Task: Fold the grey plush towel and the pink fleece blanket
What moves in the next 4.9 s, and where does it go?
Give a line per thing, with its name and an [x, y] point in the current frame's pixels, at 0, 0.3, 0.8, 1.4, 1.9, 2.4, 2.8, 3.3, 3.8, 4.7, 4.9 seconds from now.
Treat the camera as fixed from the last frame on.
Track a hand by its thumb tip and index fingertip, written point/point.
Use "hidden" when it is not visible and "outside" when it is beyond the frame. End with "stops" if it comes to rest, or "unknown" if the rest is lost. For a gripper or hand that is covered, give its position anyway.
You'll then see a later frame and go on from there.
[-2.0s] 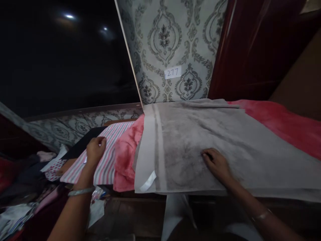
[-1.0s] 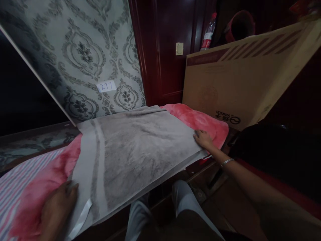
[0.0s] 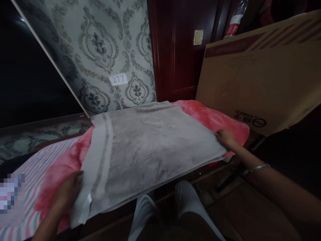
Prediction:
grey plush towel: [146, 149] [147, 150] [146, 149] [147, 143] [147, 144] [148, 143] [149, 144] [152, 142] [153, 147] [149, 146] [148, 147]
left hand: [78, 176]/[82, 174] [84, 170]/[85, 167] [137, 134]/[134, 128] [136, 136]/[134, 130] [137, 136]/[134, 130] [137, 137]/[134, 131] [137, 137]/[134, 130] [136, 134]/[133, 129] [104, 149]/[102, 145] [130, 201]/[135, 179] [124, 200]/[136, 180]
right hand: [217, 134]/[215, 135] [215, 137]/[215, 137] [151, 138]/[148, 132] [161, 110]/[160, 108] [163, 112]/[163, 110] [158, 107]/[158, 106] [158, 109]/[159, 105] [164, 124]/[163, 121] [188, 129]/[189, 126] [192, 166]/[187, 151] [191, 169]/[184, 154]

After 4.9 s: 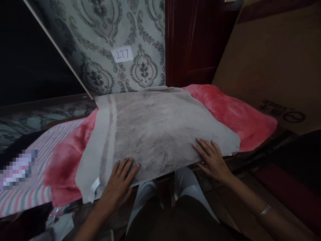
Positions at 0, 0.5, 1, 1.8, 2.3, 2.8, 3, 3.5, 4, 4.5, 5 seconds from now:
grey plush towel: [153, 134] [155, 135] [154, 134] [156, 130] [156, 144] [152, 137] [154, 139] [151, 136] [151, 132] [150, 129] hidden
left hand: [127, 182]/[139, 165] [137, 183]/[140, 165] [107, 184]/[122, 170] [36, 178]/[47, 168] unknown
right hand: [197, 160]/[192, 145] [206, 155]/[196, 146] [231, 150]/[220, 136] [244, 107]/[246, 110] [263, 134]/[260, 139] [227, 125]/[222, 123] [175, 123]/[173, 116] [187, 114]/[189, 110] [162, 116]/[162, 109] [181, 97]/[180, 95] unknown

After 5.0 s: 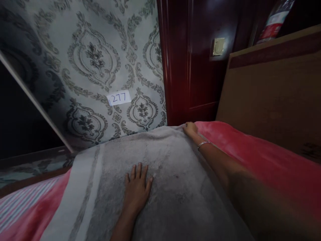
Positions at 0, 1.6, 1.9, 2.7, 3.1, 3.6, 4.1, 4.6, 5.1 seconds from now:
grey plush towel: hidden [156, 184] [156, 184] [156, 183] [156, 182] [159, 183] [157, 185] [158, 187] [155, 191]

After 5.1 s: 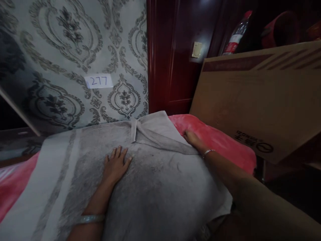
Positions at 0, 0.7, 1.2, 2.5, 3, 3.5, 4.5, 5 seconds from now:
grey plush towel: [133, 173] [135, 176] [134, 169] [139, 183] [136, 181] [134, 179] [132, 177] [130, 181]
right hand: [185, 135]/[183, 135] [145, 149]/[142, 143] [174, 111]/[175, 106] [150, 159]/[149, 150] stops

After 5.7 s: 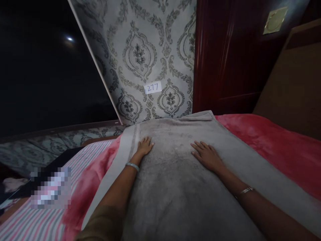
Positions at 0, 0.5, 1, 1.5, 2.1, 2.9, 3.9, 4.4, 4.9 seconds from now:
grey plush towel: [175, 167] [184, 176] [185, 181] [183, 183] [179, 184] stops
pink fleece blanket: [273, 144] [273, 144] [273, 144] [273, 144] [273, 144] [273, 144] [89, 190] [76, 205] [67, 218]
left hand: [152, 143]/[150, 138] [131, 163]/[129, 156] [126, 167]/[124, 159] [148, 176]/[146, 163] [147, 178]/[144, 164] [148, 183]/[145, 167] [66, 202]/[64, 207] [54, 225]/[48, 226] [45, 224]/[25, 222]
right hand: [192, 152]/[191, 145] [193, 152]/[192, 145] [235, 162]/[233, 152] [196, 188]/[191, 171] [229, 191]/[223, 174] unknown

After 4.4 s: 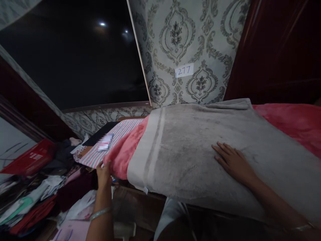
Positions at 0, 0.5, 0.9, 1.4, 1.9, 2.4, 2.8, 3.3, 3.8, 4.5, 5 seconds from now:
grey plush towel: [203, 151] [203, 151] [203, 151] [202, 147] [203, 144] [207, 147] [201, 138] [203, 133] [201, 134] [196, 131] [194, 129]
pink fleece blanket: [125, 151] [129, 152] outside stops
left hand: [111, 161]/[107, 161] [107, 158]/[96, 155] [165, 138]/[162, 131] [163, 137]/[163, 130] [163, 136]/[162, 129] [179, 130]/[177, 125] [193, 132]/[191, 126] [192, 134]/[187, 126] [193, 134]/[188, 126] [173, 117]/[169, 113] [173, 117]/[169, 113]
right hand: [215, 157]/[211, 147] [213, 155]/[210, 146] [213, 155]/[210, 146] [194, 138]/[193, 130] [273, 134]/[276, 130] [208, 134]/[205, 127] [226, 124]/[224, 119] [197, 124]/[192, 120] [212, 117]/[211, 114] [201, 123]/[200, 118] [191, 115]/[190, 111]

